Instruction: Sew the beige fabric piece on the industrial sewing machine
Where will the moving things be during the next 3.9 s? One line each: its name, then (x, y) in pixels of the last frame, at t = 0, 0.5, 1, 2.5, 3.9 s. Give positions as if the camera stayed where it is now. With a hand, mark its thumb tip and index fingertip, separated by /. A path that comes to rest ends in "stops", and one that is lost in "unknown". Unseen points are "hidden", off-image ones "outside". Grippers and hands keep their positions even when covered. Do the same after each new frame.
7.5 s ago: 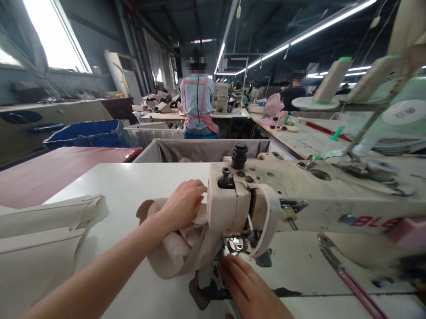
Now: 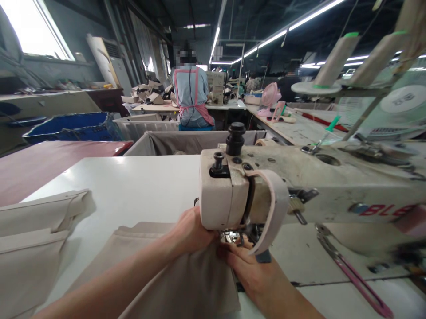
beige fabric piece: (174, 279) (149, 283) (148, 284) (152, 284) (171, 301)
right hand: (232, 251)/(212, 259) (234, 265)/(220, 263) (227, 285)/(228, 259) (240, 313)/(228, 296) (249, 296)/(234, 266)

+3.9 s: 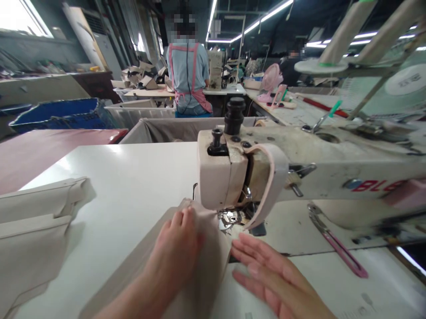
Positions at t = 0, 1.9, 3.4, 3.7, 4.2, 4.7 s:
beige fabric piece: (174, 270) (183, 243) (184, 245) (184, 245) (183, 233) (184, 202)
left hand: (197, 231)/(199, 215) (202, 292)/(219, 274) (222, 297)/(230, 288) (221, 290)/(228, 286) (216, 286)/(224, 285) (212, 240)/(223, 237)
right hand: (244, 264)/(231, 240) (223, 296)/(214, 268) (217, 288)/(212, 293) (230, 293)/(213, 291) (239, 286)/(219, 274) (241, 260)/(219, 235)

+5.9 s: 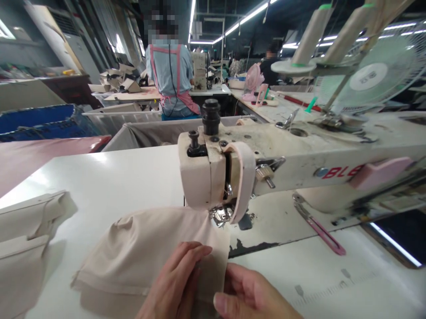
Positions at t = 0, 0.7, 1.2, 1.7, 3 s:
beige fabric piece: (154, 257) (152, 251) (149, 250) (150, 246) (145, 245)
left hand: (197, 269)/(214, 252) (214, 229)/(218, 231) (204, 226)/(206, 233) (207, 217)/(209, 223) (214, 238)/(222, 239)

